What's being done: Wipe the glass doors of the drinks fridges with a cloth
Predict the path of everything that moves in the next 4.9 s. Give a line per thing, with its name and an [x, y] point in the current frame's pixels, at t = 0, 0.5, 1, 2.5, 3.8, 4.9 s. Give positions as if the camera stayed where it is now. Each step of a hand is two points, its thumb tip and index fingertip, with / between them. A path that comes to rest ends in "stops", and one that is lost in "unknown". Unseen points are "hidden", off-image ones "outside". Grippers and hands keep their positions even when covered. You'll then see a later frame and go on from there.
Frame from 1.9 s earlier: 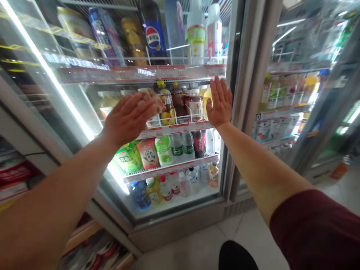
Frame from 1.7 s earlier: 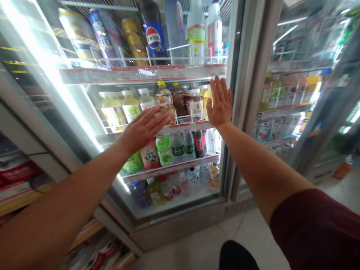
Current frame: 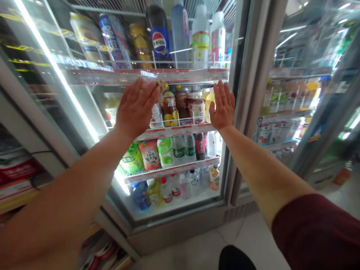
patterned beige cloth: [153, 88] [177, 111] [187, 124] [182, 108] [153, 33] [153, 62]
left hand: [153, 110]/[162, 93] [167, 126]/[180, 114] [176, 134]/[191, 129] [156, 105]/[154, 82] [127, 113]/[108, 83] [125, 113]/[105, 85]
right hand: [212, 103]/[212, 84] [212, 102]/[212, 84] [214, 102]/[213, 84] [187, 112]/[176, 102] [163, 48]/[151, 31] [167, 77]/[151, 67]

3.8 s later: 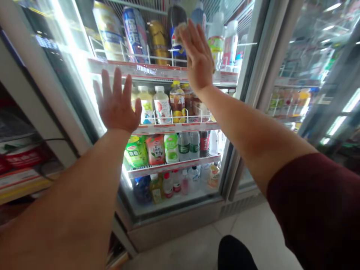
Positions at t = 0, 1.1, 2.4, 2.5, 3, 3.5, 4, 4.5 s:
patterned beige cloth: [182, 34] [178, 60] [188, 72] [196, 60] [161, 54] [131, 58] [169, 67] [196, 71]
right hand: [189, 49]/[178, 32] [189, 75]/[174, 65] [199, 85]/[184, 74] [204, 79]/[191, 62] [175, 73]/[157, 53] [149, 73]/[126, 55] [182, 78]/[163, 70] [204, 81]/[192, 73]

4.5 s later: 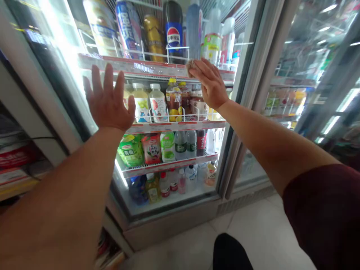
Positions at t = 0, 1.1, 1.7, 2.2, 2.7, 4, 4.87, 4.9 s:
patterned beige cloth: [192, 68] [156, 99] [131, 94] [138, 103] [157, 115] [171, 108] [148, 133] [156, 140]
left hand: [142, 102]/[123, 73] [137, 101]/[122, 73] [139, 105]/[128, 77] [133, 107]/[122, 81] [168, 134]/[171, 120] [170, 124]/[179, 110] [151, 144]/[155, 132] [152, 149]/[159, 138]
right hand: [200, 80]/[188, 71] [168, 113]/[151, 102] [133, 109]/[123, 97] [204, 97]/[197, 83] [202, 101]/[194, 83] [205, 100]/[196, 84] stops

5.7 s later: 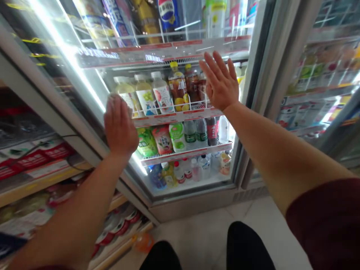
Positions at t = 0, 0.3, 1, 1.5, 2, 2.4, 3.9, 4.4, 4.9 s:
patterned beige cloth: [115, 103] [125, 106] hidden hidden [150, 71] [165, 20] [202, 27] [144, 36] [160, 11]
left hand: [134, 123]/[125, 104] [141, 125]/[133, 109] [125, 96]/[121, 60] [125, 109]/[138, 80] [151, 83]/[131, 53] [136, 76]/[129, 49] unknown
right hand: [207, 80]/[198, 63] [209, 77]/[199, 60] [205, 91]/[195, 73] [206, 96]/[194, 73] [154, 103]/[134, 78] [174, 54]/[160, 31] [209, 51]/[199, 23] [153, 34]/[137, 11] [164, 26]/outside

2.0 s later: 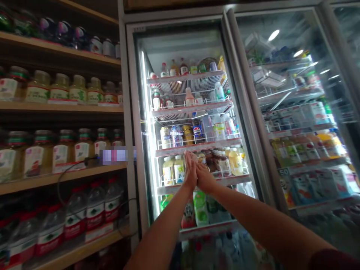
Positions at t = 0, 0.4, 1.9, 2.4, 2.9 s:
patterned beige cloth: [192, 158] [201, 139] [216, 139] [189, 142] [199, 137]
left hand: [192, 163]/[186, 152] [185, 160]/[184, 149] unknown
right hand: [193, 175]/[185, 162] [204, 150]/[198, 143] [221, 146]/[215, 137] [194, 141]/[187, 134] [200, 141]/[198, 133]

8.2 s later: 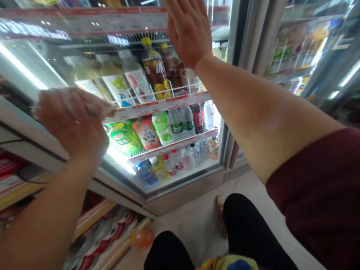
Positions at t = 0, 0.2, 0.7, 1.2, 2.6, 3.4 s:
patterned beige cloth: [82, 103] [99, 112] [74, 84] [96, 68] [99, 36] [115, 96]
left hand: [105, 122]/[85, 99] [110, 126]/[95, 103] [101, 106]/[69, 76] [118, 95]/[102, 61] [112, 66]/[103, 30] [126, 113]/[125, 91]
right hand: [182, 16]/outside [181, 23]/outside [177, 81]/[169, 48] [178, 73]/[169, 48] [176, 77]/[165, 49] [178, 76]/[167, 50]

